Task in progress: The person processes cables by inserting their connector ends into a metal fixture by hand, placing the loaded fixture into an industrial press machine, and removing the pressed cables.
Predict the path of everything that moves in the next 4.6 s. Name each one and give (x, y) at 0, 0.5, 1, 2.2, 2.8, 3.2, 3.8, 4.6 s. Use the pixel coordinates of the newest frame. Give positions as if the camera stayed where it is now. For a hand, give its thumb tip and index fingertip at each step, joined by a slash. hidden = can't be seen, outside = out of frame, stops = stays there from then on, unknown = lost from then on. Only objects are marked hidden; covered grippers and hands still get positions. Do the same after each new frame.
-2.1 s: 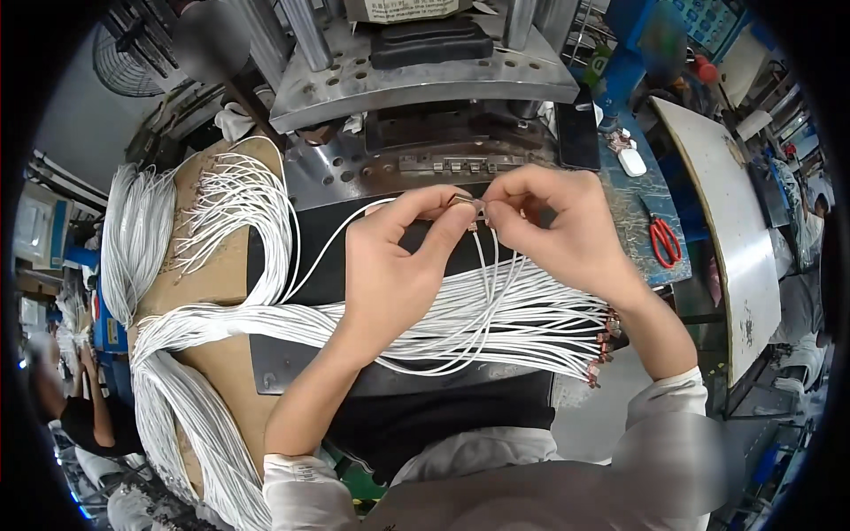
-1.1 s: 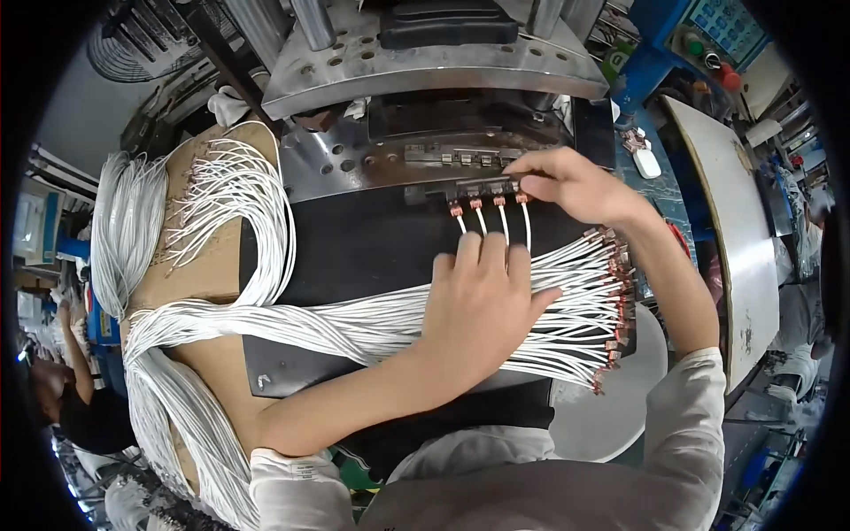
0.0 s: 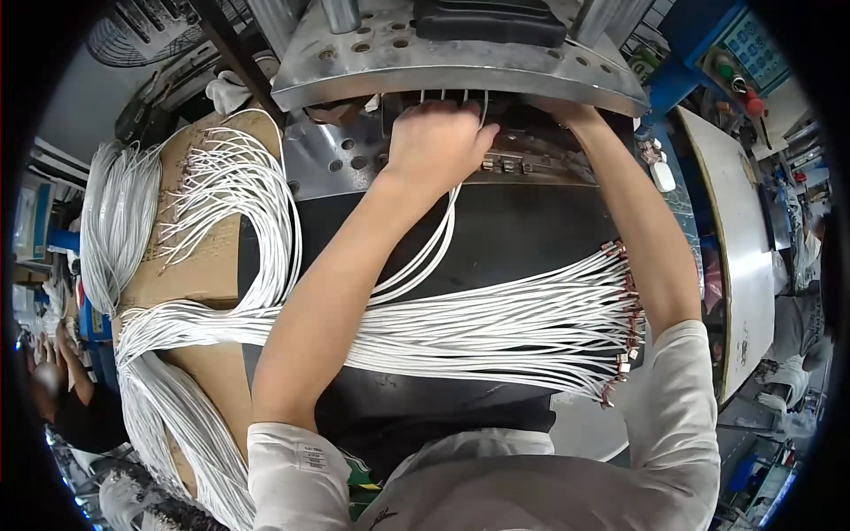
metal fixture bar: (505, 165) (505, 165) (505, 165) (505, 165) (505, 165) (505, 165) (505, 165) (486, 165)
bunch of four white USB cables: (450, 202) (459, 189) (337, 170) stops
bunch of four white USB cables: hidden hidden hidden hidden hidden hidden (569, 267) (503, 295)
left hand: (494, 129)/(467, 130) (473, 117)/(438, 76) (411, 489)/(450, 424) (445, 431)/(450, 388) (410, 352)/(407, 320) (379, 321)/(392, 310) (460, 311)/(463, 293) (524, 257)/(525, 248)
right hand: (514, 84)/(514, 66) (501, 108)/(481, 72) (562, 486)/(518, 473) (533, 504)/(501, 490) (512, 259)/(502, 236) (496, 313)/(476, 276) (658, 253)/(641, 247) (516, 187)/(527, 165)

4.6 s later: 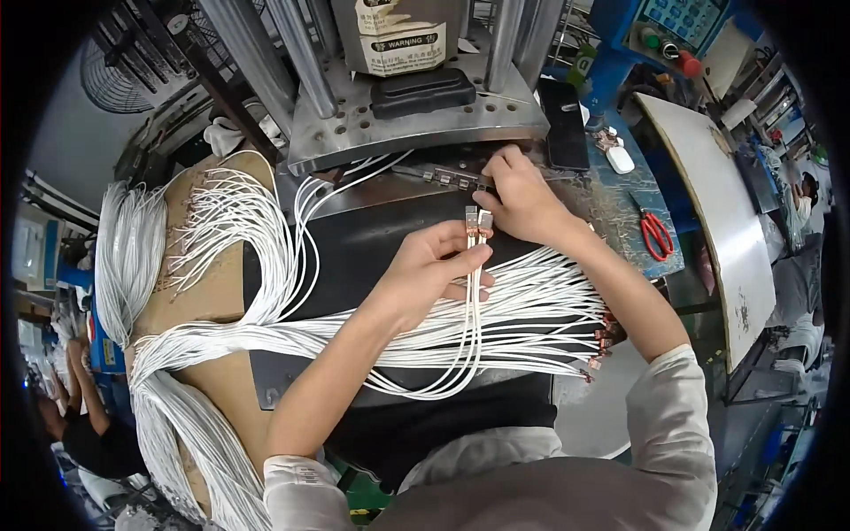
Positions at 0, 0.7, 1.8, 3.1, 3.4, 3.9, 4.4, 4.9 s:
metal fixture bar: (449, 177) (463, 181) (475, 187) (471, 205) (478, 204) stops
bunch of four white USB cables: (313, 194) (313, 194) (313, 194) (313, 194) (331, 180) (334, 192) (333, 190) (217, 206)
bunch of four white USB cables: (474, 285) (477, 295) (486, 288) (503, 270) stops
left hand: (486, 248)/(489, 242) (489, 261)/(485, 252) (480, 245)/(477, 251) (448, 251)/(439, 250) (417, 157)/(422, 137) (430, 154)/(428, 140) (437, 149)/(426, 150) (198, 215)/(198, 208)
right hand: (480, 192)/(487, 171) (488, 194)/(476, 205) (492, 230)/(484, 208) (489, 204)/(482, 190) (466, 105)/(467, 94) (472, 99)/(468, 80) (466, 79)/(463, 67) (485, 156)/(486, 147)

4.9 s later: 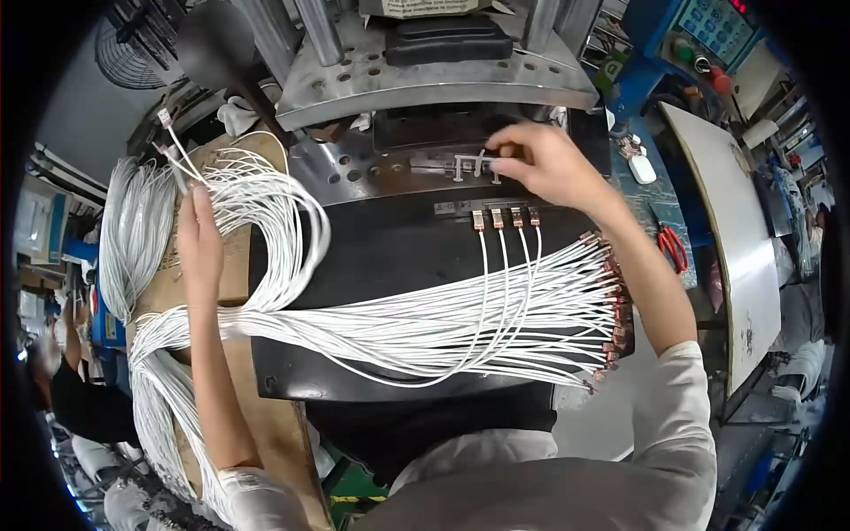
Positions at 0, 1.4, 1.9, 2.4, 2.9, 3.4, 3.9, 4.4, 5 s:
bunch of four white USB cables: (514, 275) (446, 217) (441, 217) (334, 179) stops
large bundle of white USB cables: (438, 325) (438, 325) (438, 325) (438, 325) (438, 325) (438, 325) (438, 325) (440, 316) (461, 290)
left hand: (212, 191)/(212, 184) (474, 149)/(450, 154) (478, 153)/(450, 149) (466, 208)/(442, 176) (353, 405)/(365, 385) (353, 396)/(362, 384) (448, 281)/(461, 257) (388, 349)/(386, 319) (357, 288)/(346, 266)
right hand: (511, 155)/(512, 146) (499, 93)/(501, 77) (469, 90)/(470, 77) (478, 174)/(486, 126) (552, 389)/(537, 373) (568, 372)/(530, 358) (530, 372)/(508, 291) (608, 293)/(586, 258) (601, 279)/(593, 259)

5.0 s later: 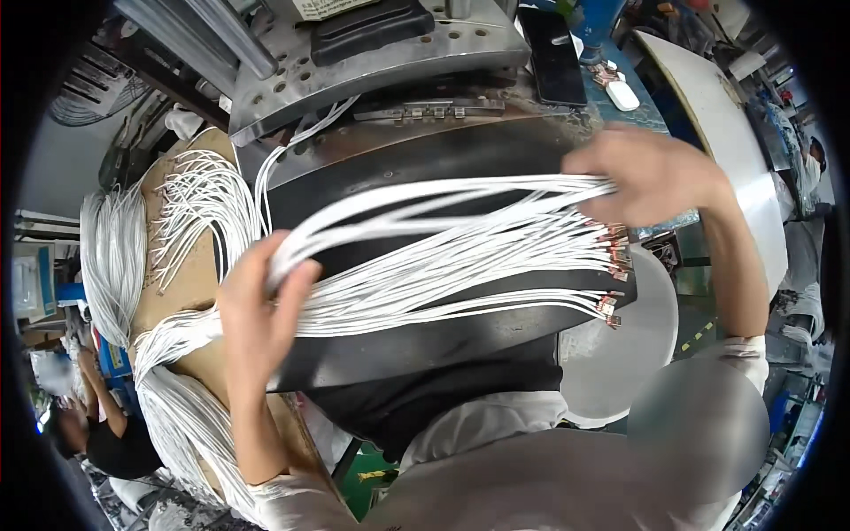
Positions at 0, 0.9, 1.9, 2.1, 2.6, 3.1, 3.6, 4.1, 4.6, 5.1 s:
metal fixture bar: (432, 112) (432, 112) (432, 112) (431, 110) (428, 122) (430, 126) (427, 130) (439, 129) (434, 158) (448, 151)
bunch of four white USB cables: hidden (452, 192) (484, 253) (430, 253) (449, 255) (444, 251) (452, 256) (464, 254) (476, 254) (480, 252)
large bundle of white USB cables: (425, 252) (411, 282) stops
left hand: (309, 271)/(291, 250) (360, 248)/(352, 236) (529, 166)/(538, 178) (449, 186)/(462, 193) (467, 201)/(467, 189) (455, 192)/(458, 193) (462, 193)/(464, 202) (439, 181)/(451, 186) (449, 186)/(458, 191) (459, 210)/(464, 196)
right hand: (590, 220)/(579, 197) (526, 178)/(514, 166) (482, 102)/(464, 118) (459, 117)/(475, 84) (467, 136)/(457, 152) (468, 141)/(456, 151) (471, 149)/(461, 151) (474, 170)/(465, 150) (469, 190)/(457, 162) (476, 181)/(469, 158)

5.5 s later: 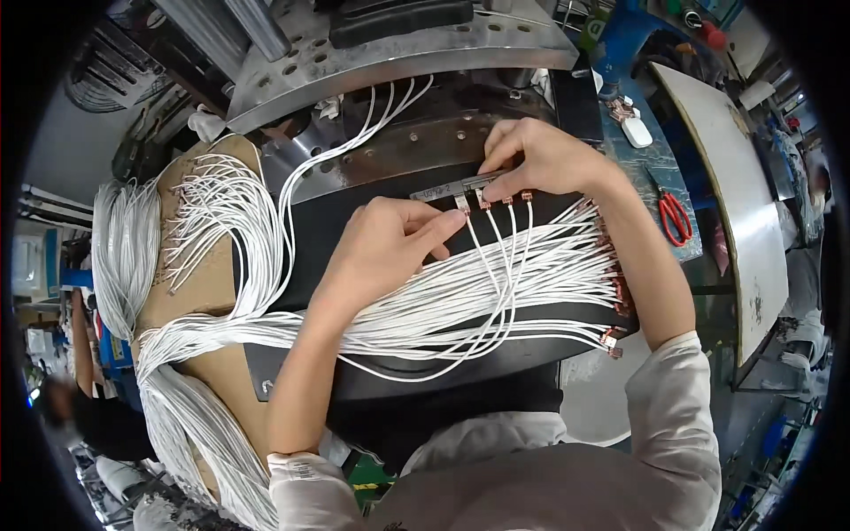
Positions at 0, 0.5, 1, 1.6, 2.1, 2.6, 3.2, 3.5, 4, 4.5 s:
metal fixture bar: (467, 185) (474, 174) (474, 174) (468, 173) (419, 95) hidden hidden hidden hidden hidden
bunch of four white USB cables: (332, 153) (327, 158) (388, 250) hidden hidden hidden hidden hidden hidden hidden
bunch of four white USB cables: (505, 259) (503, 244) (503, 244) (488, 220) (436, 138) (425, 183) (299, 174) stops
left hand: (462, 232)/(449, 223) (414, 124)/(413, 97) (424, 287)/(412, 295) (532, 291)/(509, 239) (487, 177)/(462, 173) (444, 103)/(423, 103) (452, 443)/(451, 358) (366, 403)/(387, 383) (360, 392)/(365, 374) (441, 271)/(453, 235)
right hand: (490, 193)/(479, 171) (457, 60)/(458, 41) (504, 122)/(508, 111) (539, 171)/(528, 149) (471, 81)/(465, 76) (476, 60)/(469, 37) (569, 438)/(518, 409) (532, 381)/(535, 359) (569, 355)/(537, 338) (506, 380)/(464, 314)

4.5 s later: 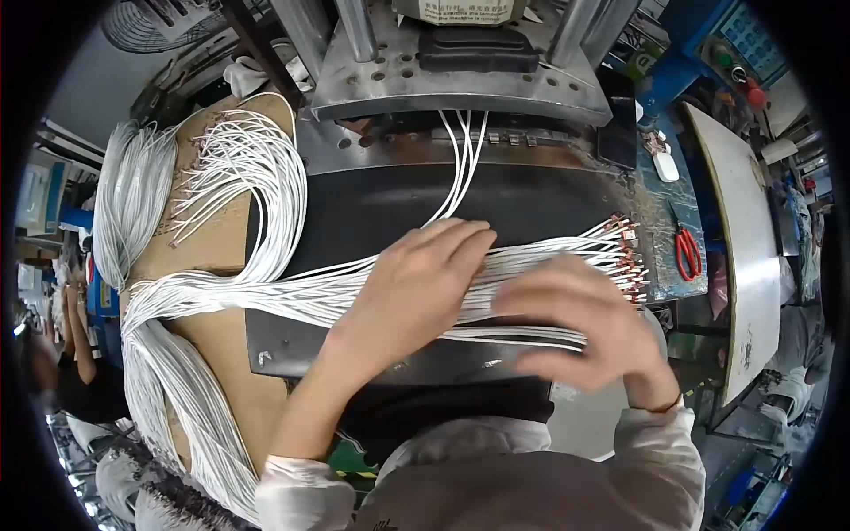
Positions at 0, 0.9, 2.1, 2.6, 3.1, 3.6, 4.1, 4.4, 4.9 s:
metal fixture bar: (502, 137) (502, 137) (502, 137) (496, 150) (499, 155) (503, 161) (512, 169) (504, 190) (510, 197)
bunch of four white USB cables: hidden (418, 255) (532, 317) (484, 288) (490, 284) (494, 287) (504, 289) (514, 292) (526, 283)
left hand: (475, 265)/(493, 231) (322, 260)/(320, 256) (603, 242)/(606, 234) (514, 236)/(517, 227) (518, 240)/(517, 228) (515, 239)/(516, 230) (510, 229)/(515, 235) (510, 224)/(516, 235) (482, 242)/(467, 256)
right hand: (525, 382)/(498, 310) (486, 313)/(466, 253) (576, 182)/(539, 174) (524, 166)/(535, 144) (527, 177)/(513, 190) (535, 182)/(517, 193) (531, 215)/(524, 195) (525, 230)/(518, 205) (529, 218)/(521, 192)

